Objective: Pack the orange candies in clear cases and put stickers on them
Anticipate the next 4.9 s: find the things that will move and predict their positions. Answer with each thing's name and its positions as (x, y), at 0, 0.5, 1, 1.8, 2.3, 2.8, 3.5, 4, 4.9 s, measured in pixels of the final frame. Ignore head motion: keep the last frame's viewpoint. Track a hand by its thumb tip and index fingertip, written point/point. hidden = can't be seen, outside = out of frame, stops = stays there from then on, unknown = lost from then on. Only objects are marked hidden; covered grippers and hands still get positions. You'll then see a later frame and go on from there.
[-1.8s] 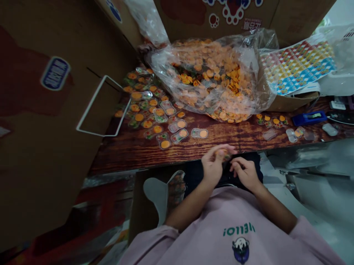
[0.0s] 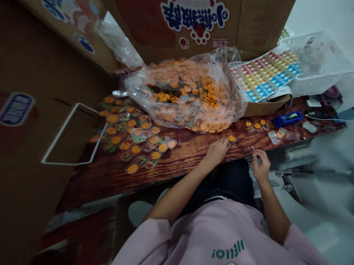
clear case with orange candy: (231, 139) (220, 154) (220, 156) (217, 157) (215, 155) (216, 157) (214, 157) (206, 151) (203, 150)
clear plastic case lid: (252, 153) (233, 150) (232, 152) (220, 155) hidden hidden hidden hidden hidden
left hand: (229, 147)/(230, 141) (216, 161)/(221, 152) (217, 159)/(219, 152) (218, 161)/(217, 150) (215, 161)/(217, 154) (220, 169)/(218, 155) (213, 167)/(216, 160) (207, 157)/(209, 155) (214, 171)/(211, 157)
right hand: (254, 155)/(252, 155) (236, 152)/(235, 151) (236, 151)/(234, 149) (223, 152)/(219, 150) (223, 159)/(220, 152) (225, 165)/(222, 154) (224, 165)/(220, 157) (214, 156)/(214, 154) (215, 162)/(210, 154)

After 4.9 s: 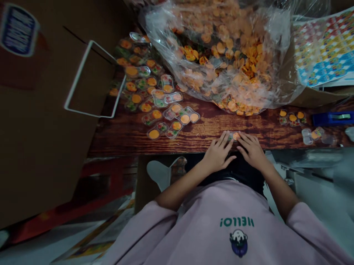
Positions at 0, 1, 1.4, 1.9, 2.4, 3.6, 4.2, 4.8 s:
clear case with orange candy: (234, 136) (236, 151) (209, 134) (169, 107) stops
clear case with orange candy: (283, 116) (283, 116) (283, 116) (283, 116) (283, 116) (283, 116) (284, 121) (257, 133)
clear plastic case lid: (307, 136) (307, 136) (305, 136) (287, 138) (276, 146) (310, 146) (319, 143) hidden
left hand: (235, 157)/(234, 141) (229, 148)/(232, 151) (168, 118)/(165, 122) (241, 132)/(237, 130) (284, 155)/(278, 143) (280, 143)/(280, 128) (279, 142)/(278, 127) (252, 137)/(250, 133)
right hand: (238, 148)/(233, 138) (236, 155)/(236, 155) (292, 138)/(294, 137) (288, 144)/(285, 144) (279, 155)/(276, 155) (316, 149)/(314, 152) (312, 146)/(313, 142) (312, 146)/(308, 145)

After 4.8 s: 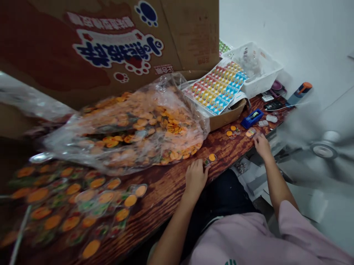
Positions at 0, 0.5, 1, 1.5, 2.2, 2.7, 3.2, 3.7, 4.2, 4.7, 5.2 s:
clear case with orange candy: (210, 159) (205, 171) (207, 171) (206, 174) (203, 176) (194, 186) (178, 191) (86, 212) hidden hidden hidden
clear case with orange candy: (231, 135) (231, 135) (231, 135) (231, 135) (231, 135) (231, 135) (231, 135) (230, 134) (209, 159) (200, 173) (188, 182)
clear case with orange candy: (235, 130) (235, 130) (235, 130) (235, 130) (235, 130) (235, 130) (235, 130) (234, 129) (206, 151) (203, 150) (203, 150)
left hand: (208, 165)/(206, 162) (207, 180)/(199, 165) (210, 176)/(211, 169) (206, 183)/(206, 171) (208, 189)/(204, 175) (188, 185)/(192, 178) (167, 195)/(177, 196) (82, 214)/(82, 219) (99, 166)/(101, 164) (141, 133)/(135, 126) (185, 190)/(186, 180)
right hand: (256, 138)/(255, 140) (214, 166)/(216, 168) (215, 171)/(214, 168) (213, 184)/(206, 176) (209, 181)/(203, 174) (195, 181)/(196, 183) (177, 193)/(181, 196) (225, 138)/(228, 130) (211, 159)/(207, 149) (204, 174)/(197, 169) (198, 178)/(194, 174)

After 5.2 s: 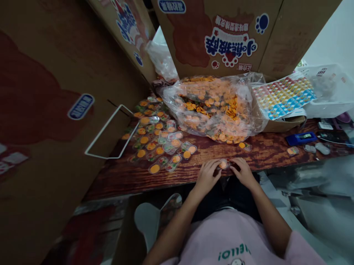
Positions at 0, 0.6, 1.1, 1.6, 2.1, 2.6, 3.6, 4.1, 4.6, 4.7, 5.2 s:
clear case with orange candy: (223, 164) (223, 163) (223, 163) (221, 162) (221, 162) (220, 162) (216, 161) (220, 161) (221, 161) (222, 161) (224, 160)
left hand: (219, 169)/(223, 162) (222, 168)/(224, 161) (216, 162)/(215, 157) (215, 161)/(210, 158) (217, 163)/(213, 159) (218, 164)/(216, 160) (217, 167)/(213, 162) (220, 166)/(218, 161) (222, 166)/(221, 158) (223, 166)/(222, 157) (223, 165)/(225, 158)
right hand: (231, 166)/(229, 161) (229, 164)/(227, 161) (229, 161)/(228, 158) (224, 160)/(227, 157) (225, 166)/(224, 161) (227, 164)/(229, 156) (223, 165)/(221, 155) (226, 166)/(222, 160) (234, 165)/(228, 163) (236, 163)/(231, 159) (228, 165)/(225, 156)

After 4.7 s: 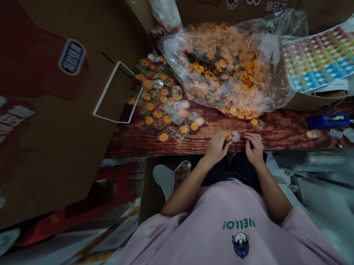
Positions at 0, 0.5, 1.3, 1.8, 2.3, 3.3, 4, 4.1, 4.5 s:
clear case with orange candy: (232, 137) (233, 136) (235, 139) (233, 141) (234, 151) (229, 156) hidden hidden hidden
clear case with orange candy: (257, 123) (257, 123) (257, 123) (257, 123) (257, 123) (257, 123) (256, 125) (255, 127) (243, 135)
left hand: (231, 142)/(232, 133) (231, 140)/(234, 134) (236, 150)/(236, 136) (232, 146)/(233, 136) (236, 154)/(233, 150) (233, 162)/(229, 150) (208, 139)/(202, 134) (206, 138)/(204, 129) (206, 139)/(210, 128)
right hand: (246, 141)/(241, 136) (237, 141)/(235, 132) (239, 154)/(234, 143) (236, 143)/(238, 138) (238, 155)/(236, 151) (233, 160)/(232, 160) (260, 130)/(260, 122) (260, 132)/(258, 124) (247, 140)/(245, 132)

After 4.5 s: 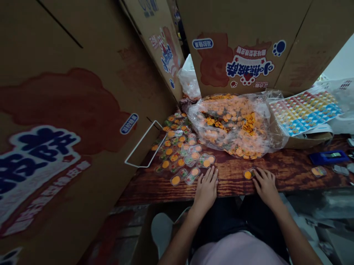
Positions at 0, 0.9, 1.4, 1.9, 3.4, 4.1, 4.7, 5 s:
clear case with orange candy: (250, 174) (244, 176) (244, 176) (248, 178) (249, 182) stops
clear plastic case lid: hidden hidden (258, 170) (250, 178) hidden hidden hidden hidden
left hand: (216, 180)/(219, 169) (213, 179)/(216, 178) (229, 182)/(225, 172) (246, 183)/(246, 169) (248, 188)/(250, 179) (250, 204)/(254, 180) (246, 186)/(251, 180) (246, 187)/(251, 177)
right hand: (255, 179)/(252, 171) (230, 125)/(230, 125) (263, 171)/(261, 165) (253, 173)/(247, 172) (255, 178)/(251, 176) (258, 183)/(252, 178) (257, 184)/(251, 175) (255, 183)/(254, 177)

